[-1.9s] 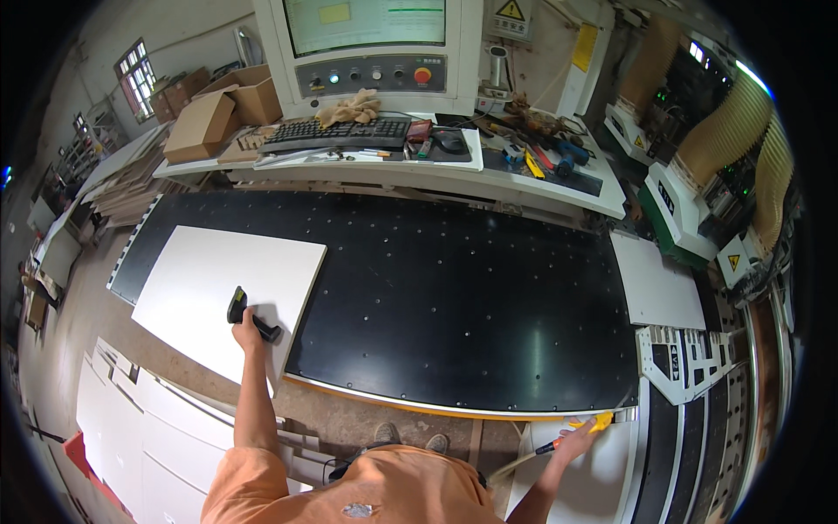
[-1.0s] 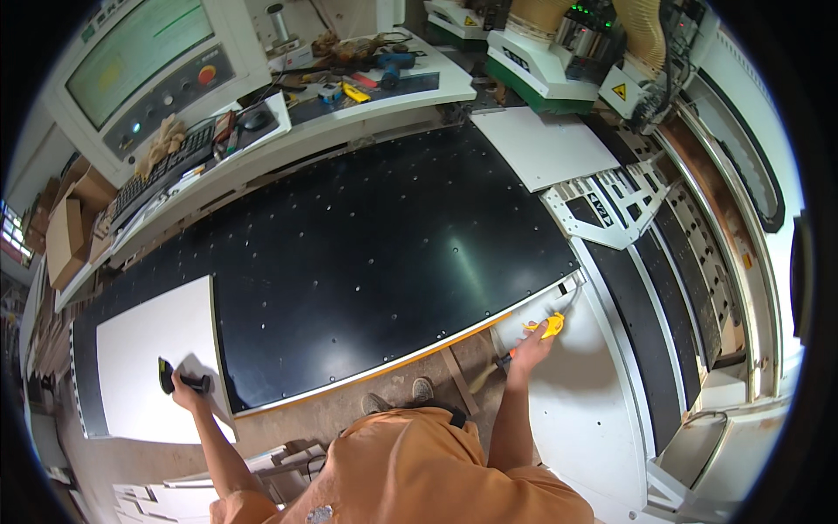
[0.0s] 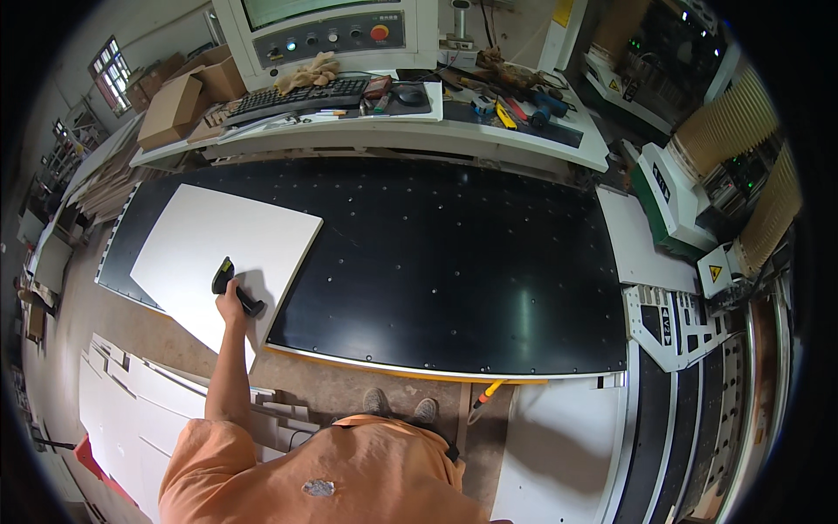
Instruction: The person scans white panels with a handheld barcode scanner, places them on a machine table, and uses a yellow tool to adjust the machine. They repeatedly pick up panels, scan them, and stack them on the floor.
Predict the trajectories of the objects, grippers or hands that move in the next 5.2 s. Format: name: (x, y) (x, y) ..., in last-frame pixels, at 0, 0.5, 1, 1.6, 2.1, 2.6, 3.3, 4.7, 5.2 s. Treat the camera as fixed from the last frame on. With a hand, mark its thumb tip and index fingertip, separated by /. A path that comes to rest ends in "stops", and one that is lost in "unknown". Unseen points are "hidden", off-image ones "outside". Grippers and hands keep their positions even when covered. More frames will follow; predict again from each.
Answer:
black handheld barcode scanner: (234, 287) (239, 286) (239, 286) (245, 285) (247, 286) (247, 285) (240, 288) (202, 367) (226, 354)
yellow air blow gun: (492, 389) (492, 389) (492, 389) (492, 389) (492, 389) (492, 389) (492, 389) (586, 426) (452, 339)
left hand: (235, 279)/(239, 287) (239, 279)/(242, 286) (239, 279)/(244, 287) (245, 278)/(253, 288) (247, 278)/(253, 291) (247, 279)/(253, 292) (239, 281)/(247, 291) (209, 357)/(211, 364) (223, 345)/(230, 346)
right hand: (479, 396)/(481, 400) (459, 430)/(462, 434) (464, 419)/(467, 423) (477, 395)/(483, 397) (479, 388)/(486, 390) (480, 385)/(487, 386) (491, 382)/(498, 382) (581, 423)/(581, 417) (473, 357)/(459, 366)

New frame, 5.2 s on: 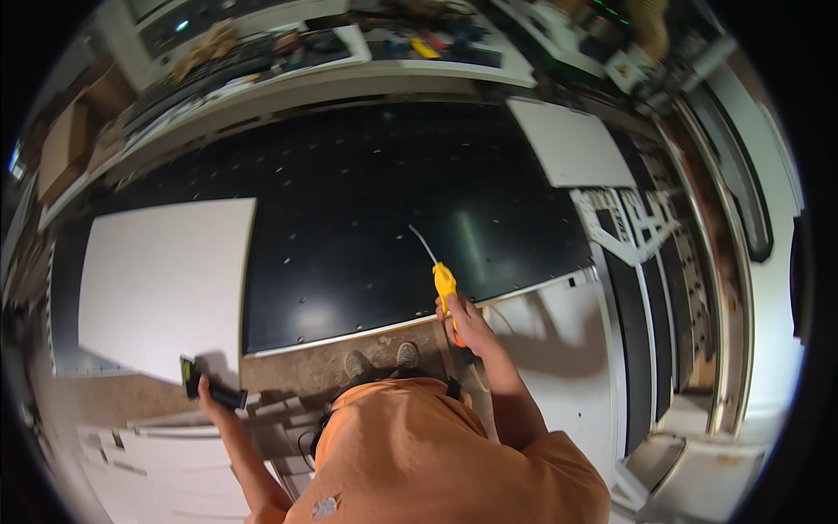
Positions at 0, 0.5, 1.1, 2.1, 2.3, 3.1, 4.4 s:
black handheld barcode scanner: (207, 385) (168, 413) (181, 439) (166, 410) (153, 410) (266, 296) (223, 361)
yellow air blow gun: (445, 283) (572, 215) (560, 308) hidden hidden hidden hidden
plain white panel: (168, 288) (145, 299) (144, 320) (140, 303) (140, 301) (189, 265) (174, 277)
white panel with groove, holes and label: (574, 147) (574, 147) (574, 147) (443, 173) (431, 191) (414, 243) (337, 235)
left hand: (200, 377)/(206, 374) (159, 408)/(164, 400) (171, 433)/(175, 424) (158, 400)/(162, 395) (153, 393)/(155, 404) (261, 297)/(263, 301) (223, 359)/(230, 353)
right hand: (458, 293)/(445, 305) (568, 217)/(554, 230) (556, 304)/(549, 300) (398, 190)/(413, 168) (427, 207)/(440, 182) (488, 242)/(507, 219) (382, 248)/(399, 215)

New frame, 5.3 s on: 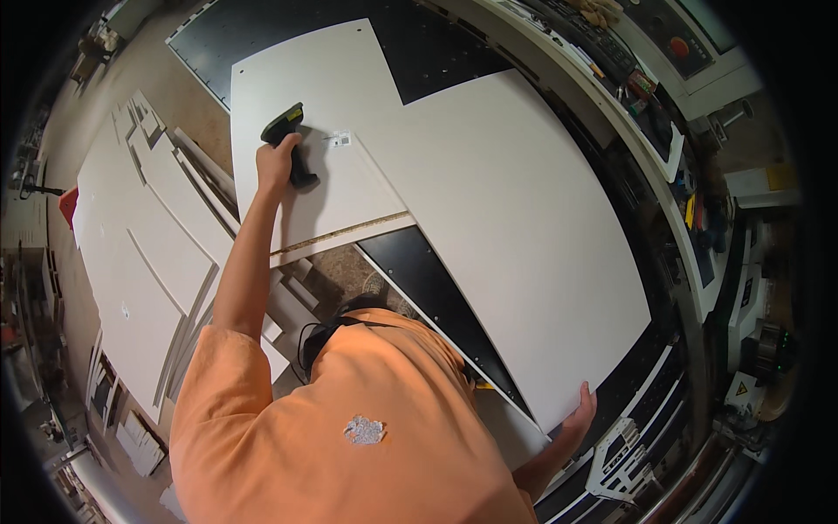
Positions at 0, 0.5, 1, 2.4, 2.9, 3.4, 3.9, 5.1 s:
black handheld barcode scanner: (288, 141) (278, 119) stops
plain white panel: (524, 236) (562, 272) (556, 247) (556, 247) (556, 247) (556, 247) (548, 276) (548, 265)
white panel with groove, holes and label: (318, 141) (301, 134) (297, 122) (297, 122) (297, 122) (297, 122) (295, 129) (312, 148)
left hand: (296, 134)/(294, 150) (289, 112)/(267, 127) (555, 48)/(546, 31) (620, 89)/(613, 72) (623, 92)/(619, 74) (486, 241)/(472, 235) (271, 205)/(278, 214) (292, 185)/(279, 209)
right hand: (588, 383)/(584, 376) (621, 409)/(615, 414) (679, 146)/(697, 140) (641, 122)/(651, 111) (648, 119)/(666, 109) (651, 144)/(680, 139) (532, 315)/(551, 294) (525, 327)/(548, 314)

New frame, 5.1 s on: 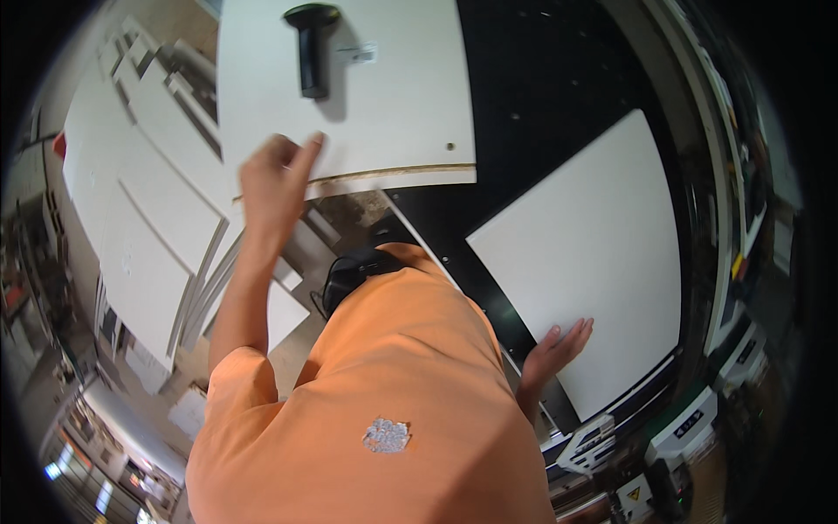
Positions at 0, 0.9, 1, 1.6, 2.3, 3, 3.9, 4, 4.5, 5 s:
black handheld barcode scanner: (310, 46) (308, 93) (310, 93) (351, 103) (274, 241) (250, 462) (234, 498) (266, 490) (320, 448) (255, 482)
plain white panel: (596, 262) (652, 322) (651, 326) (651, 340) (647, 329) (542, 489) hidden hidden hidden hidden
white panel with groove, holes and label: (343, 79) (322, 38) (324, 37) (348, 40) (387, 83) (280, 382) (186, 423) (194, 425) (210, 418) (201, 427)
left hand: (318, 140)/(299, 167) (294, 65)/(300, 85) (298, 67)/(302, 88) (333, 70)/(337, 96) (279, 221)/(285, 214) (266, 449)/(256, 431) (237, 490)/(237, 484) (268, 482)/(272, 479) (312, 444)/(321, 444) (253, 480)/(256, 480)
right hand: (561, 327)/(585, 318) (612, 321)/(626, 323) (614, 328)/(626, 330) (616, 349)/(626, 347) (619, 313)/(631, 313) (360, 341)/(361, 314) (164, 410)/(164, 407) (179, 413)/(180, 412) (203, 414)/(205, 410) (200, 424)/(201, 420)

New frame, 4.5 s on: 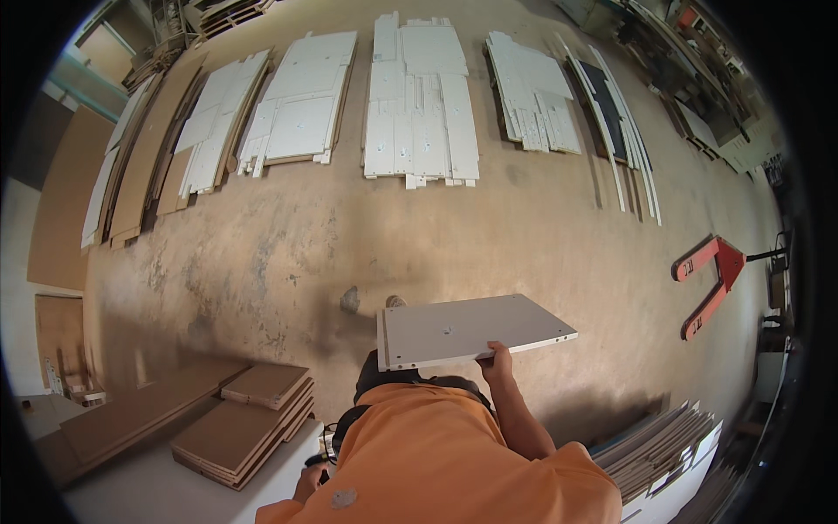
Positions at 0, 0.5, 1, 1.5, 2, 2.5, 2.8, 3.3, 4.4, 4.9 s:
black handheld barcode scanner: (316, 462) (280, 235) (283, 249) (288, 265) (310, 210) (460, 276) (471, 423) (440, 515) outside outside
white panel with groove, holes and label: (471, 329) (451, 196) (427, 89) (421, 67) (421, 67) hidden hidden hidden hidden hidden
left hand: (329, 463)/(323, 470) (290, 244)/(285, 247) (324, 282)/(314, 295) (306, 260)/(300, 268) (319, 215)/(306, 220) (456, 281)/(459, 274) (464, 412)/(474, 406) (439, 505)/(448, 504) outside outside
right hand: (490, 340)/(488, 335) (461, 210)/(460, 213) (432, 100)/(432, 101) (404, 163)/(403, 167) (464, 171)/(467, 172) (449, 234)/(453, 238) (500, 404)/(497, 409) outside outside outside

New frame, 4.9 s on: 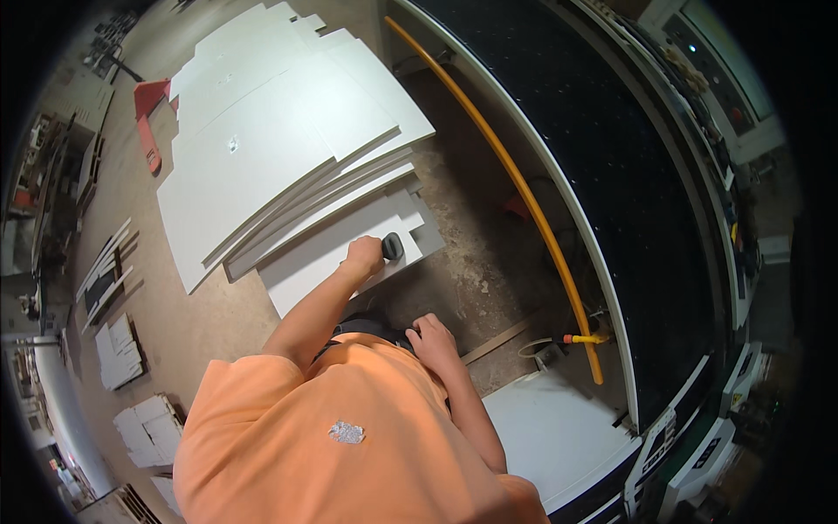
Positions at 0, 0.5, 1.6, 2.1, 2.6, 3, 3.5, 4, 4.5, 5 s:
black handheld barcode scanner: (390, 248) (346, 262) hidden hidden hidden hidden hidden hidden hidden hidden
left hand: (379, 262)/(374, 257) (327, 288)/(314, 273) (170, 373)/(173, 371) (122, 259)/(125, 264) (127, 114)/(129, 124) (142, 133)/(142, 138) (200, 12)/(197, 15) (222, 16)/(220, 17) outside outside
right hand: (409, 332)/(417, 329) (428, 314)/(438, 308) (120, 203)/(119, 194) (124, 165)/(128, 158) (151, 100)/(157, 96) (173, 58)/(178, 55) (214, 24)/(220, 23) outside outside outside

